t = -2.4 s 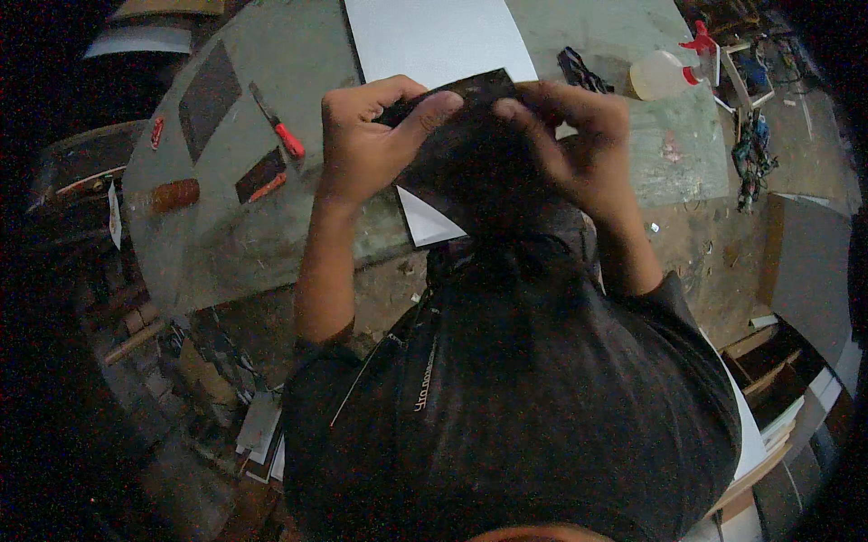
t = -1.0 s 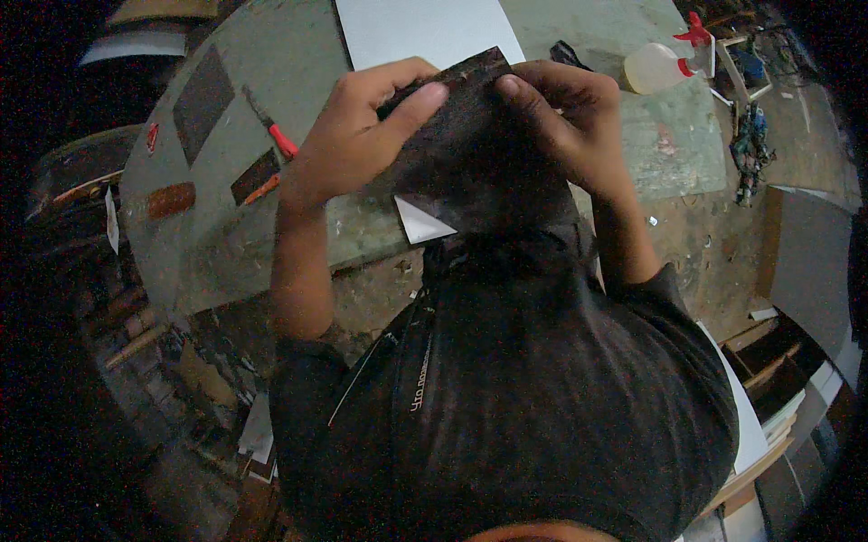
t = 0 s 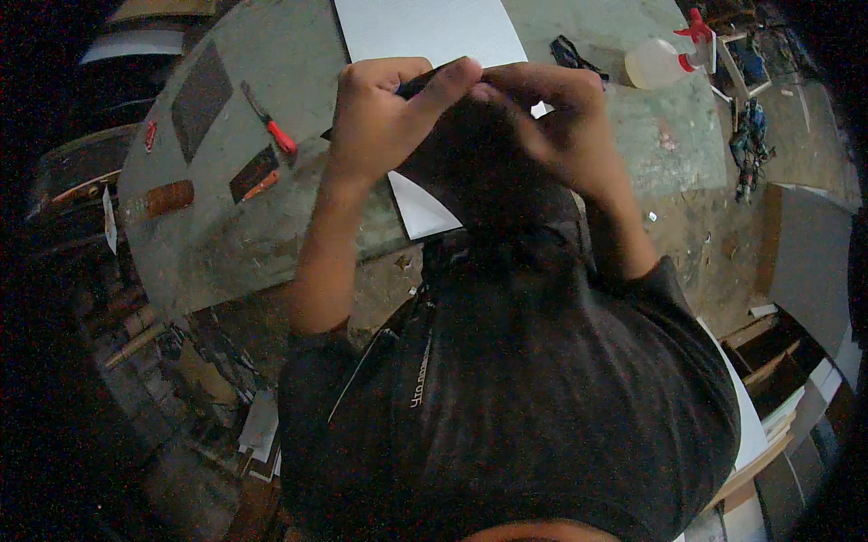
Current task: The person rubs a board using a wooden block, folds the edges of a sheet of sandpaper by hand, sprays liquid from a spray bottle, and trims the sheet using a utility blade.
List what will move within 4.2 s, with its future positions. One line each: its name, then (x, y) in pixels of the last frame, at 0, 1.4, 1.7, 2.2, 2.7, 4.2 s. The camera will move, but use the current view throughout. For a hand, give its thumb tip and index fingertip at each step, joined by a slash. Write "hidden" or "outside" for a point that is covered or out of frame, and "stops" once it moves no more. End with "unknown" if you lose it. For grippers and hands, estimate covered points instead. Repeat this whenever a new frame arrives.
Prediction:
dark brown rectangular sheet: (468, 156) (457, 149) (458, 150) (452, 152) (461, 146) (483, 134)
left hand: (471, 87)/(447, 95) (395, 119)/(401, 103) (400, 121)/(408, 102) (368, 145)/(388, 109) (385, 129)/(380, 111) (433, 94)/(409, 77)
right hand: (482, 90)/(483, 79) (500, 76)/(500, 75) (499, 72)/(503, 68) (502, 72)/(503, 69) (514, 71)/(517, 64) (541, 54)/(539, 53)

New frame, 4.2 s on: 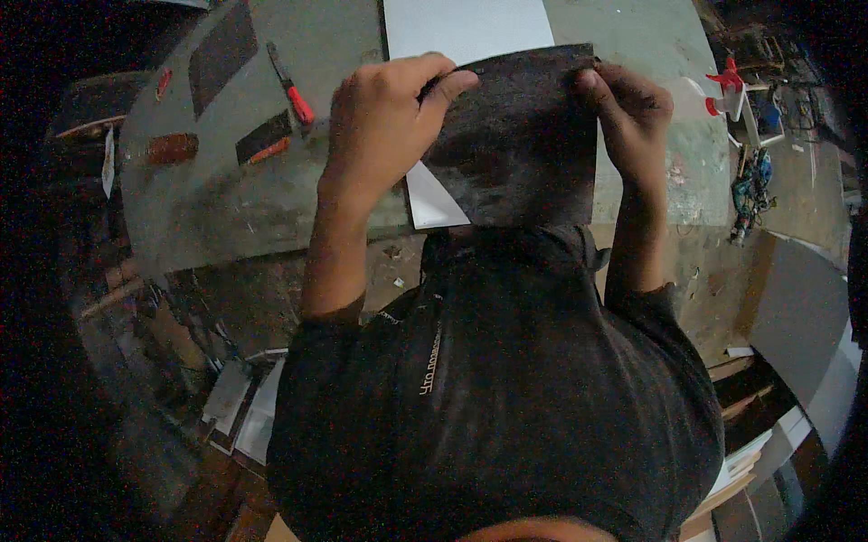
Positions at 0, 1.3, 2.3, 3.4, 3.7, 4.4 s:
dark brown rectangular sheet: (509, 142) (499, 153) (480, 152) (469, 140) (467, 139) (480, 135)
left hand: (467, 95)/(446, 75) (409, 104)/(408, 100) (392, 121)/(406, 99) (390, 113)/(402, 97) (380, 120)/(397, 101) (388, 119)/(396, 98)
right hand: (576, 75)/(572, 72) (521, 91)/(520, 87) (510, 82)/(510, 79) (516, 71)/(521, 71) (514, 68)/(519, 70) (525, 65)/(528, 67)

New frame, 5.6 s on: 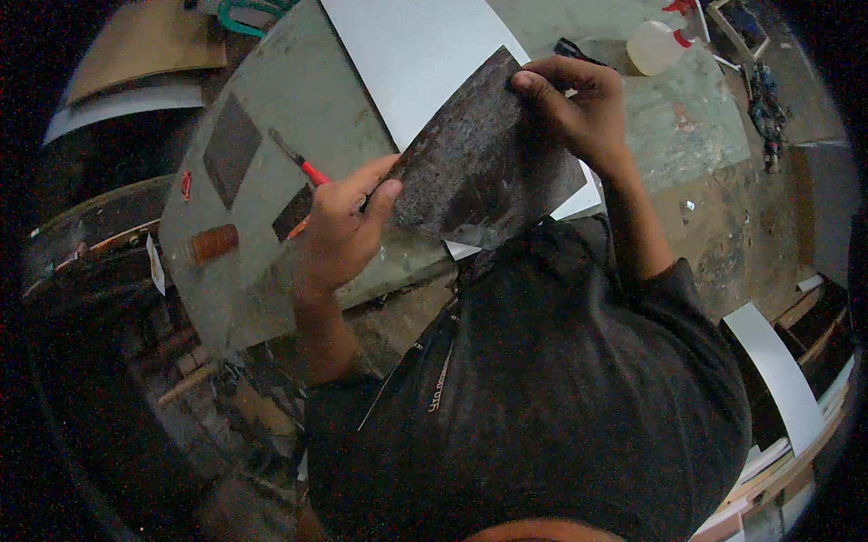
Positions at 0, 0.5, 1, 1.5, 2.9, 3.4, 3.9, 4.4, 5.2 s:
dark brown rectangular sheet: (481, 156) (509, 122) (514, 133) (505, 140) (496, 133) (496, 132) (491, 133) (497, 126) (493, 135)
left hand: (396, 186)/(398, 158) (372, 165)/(361, 155) (384, 157)/(373, 163) (384, 172)/(373, 180) (394, 171)/(381, 172) (392, 167)/(383, 171) (390, 184)/(386, 177) (411, 139)/(384, 127) (427, 98)/(387, 135)
right hand: (512, 79)/(518, 75) (576, 44)/(575, 38) (583, 46)/(582, 42) (567, 46)/(567, 39) (552, 40)/(555, 37) (548, 40)/(552, 33) (539, 40)/(542, 32) (545, 37)/(546, 32) (516, 48)/(519, 42)

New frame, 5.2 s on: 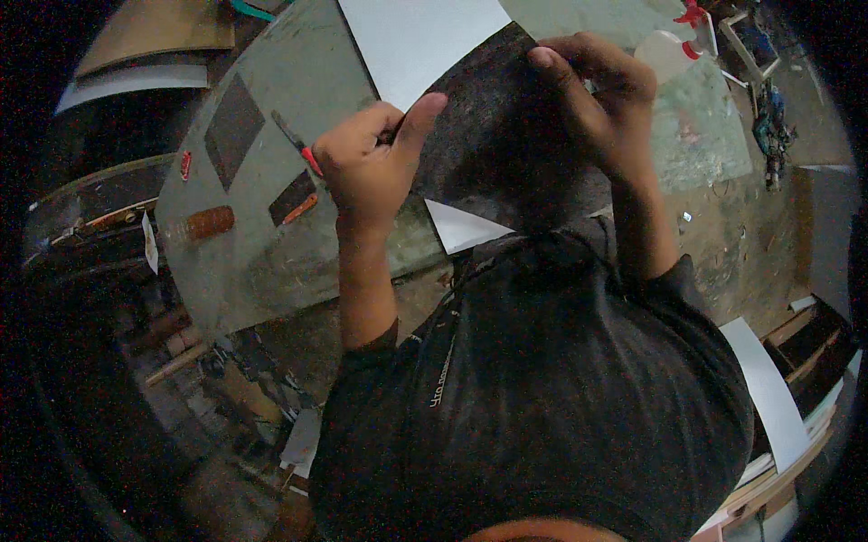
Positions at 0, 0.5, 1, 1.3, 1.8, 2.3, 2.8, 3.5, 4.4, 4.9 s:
left hand: (437, 99)/(394, 133) (411, 150)/(405, 142) (429, 118)/(392, 134) (430, 125)/(399, 137) (403, 159)/(404, 148) (427, 128)/(392, 143) (427, 121)/(412, 128) (434, 135)/(401, 150) (420, 147)/(417, 149) (412, 145)/(417, 138)
right hand: (532, 56)/(535, 50) (539, 62)/(542, 58) (532, 83)/(538, 75) (532, 73)/(536, 68) (524, 69)/(528, 68) (533, 84)/(539, 75) (551, 51)/(555, 47) (545, 64)/(551, 53) (525, 57)/(527, 50) (524, 50)/(530, 48)

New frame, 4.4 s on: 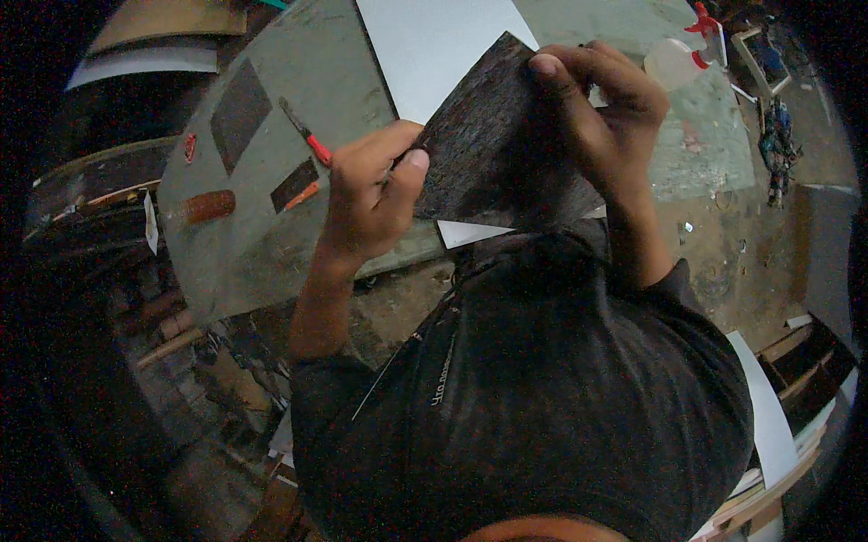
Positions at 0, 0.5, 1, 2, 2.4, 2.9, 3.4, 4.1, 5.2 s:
dark brown rectangular sheet: (502, 146) (498, 139) (492, 139) (481, 154) (485, 159) (485, 165) (491, 163) (503, 162) (505, 130)
left hand: (426, 145)/(422, 147) (418, 143)/(423, 136) (419, 151)/(417, 123) (422, 89)/(416, 74) (451, 69)/(418, 101) (441, 89)/(429, 104) (441, 86)/(424, 107) (443, 93)/(427, 106) (398, 160)/(387, 154)
right hand: (536, 60)/(538, 54) (535, 53)/(541, 51) (518, 42)/(522, 36) (476, 71)/(480, 67) (478, 87)/(485, 79) (476, 88)/(479, 83) (481, 95)/(485, 86) (496, 82)/(500, 79) (538, 45)/(537, 46)

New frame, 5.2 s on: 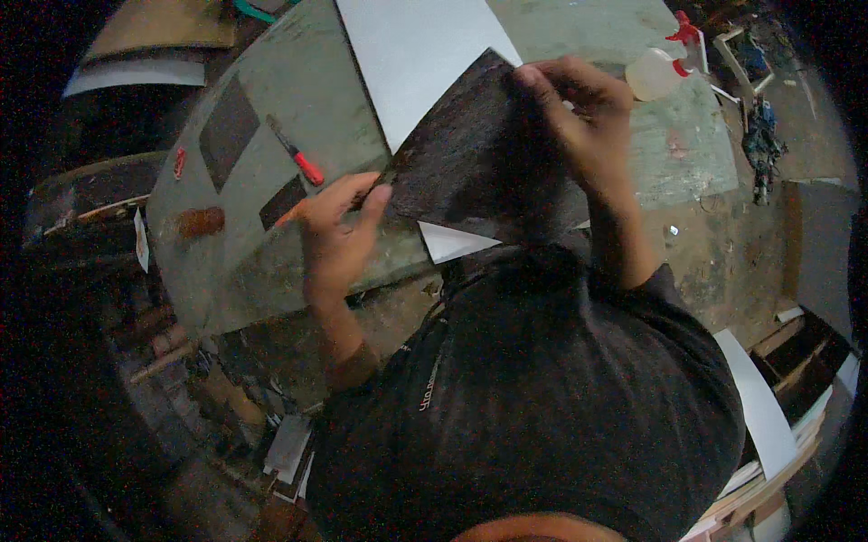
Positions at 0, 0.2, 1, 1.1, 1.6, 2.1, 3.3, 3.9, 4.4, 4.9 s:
dark brown rectangular sheet: (486, 160) (484, 167) (441, 188) (486, 197) (421, 201) outside (500, 6) (513, 131) (524, 143) (535, 146)
spray bottle with red trigger: (655, 73) (655, 73) (655, 73) (661, 72) (601, 64) (617, 12) (682, 100) stops
black patterned rag: (584, 89) (584, 89) (584, 89) (584, 89) (584, 89) (584, 89) (584, 89) (588, 92) (635, 131) (605, 150)
left hand: (382, 191)/(372, 184) (355, 209)/(352, 199) (432, 141)/(410, 114) (463, 174)/(454, 135) (389, 217)/(374, 183) outside outside (483, 100)/(472, 86) (504, 109)/(507, 90) (541, 133)/(527, 97)
right hand: (516, 75)/(516, 75) (508, 82)/(512, 81) (642, 86)/(681, 88) (638, 70)/(671, 53) (558, 75)/(538, 52) outside (693, 50)/(697, 55) (600, 123)/(613, 100) (639, 144)/(643, 131) (607, 171)/(604, 160)

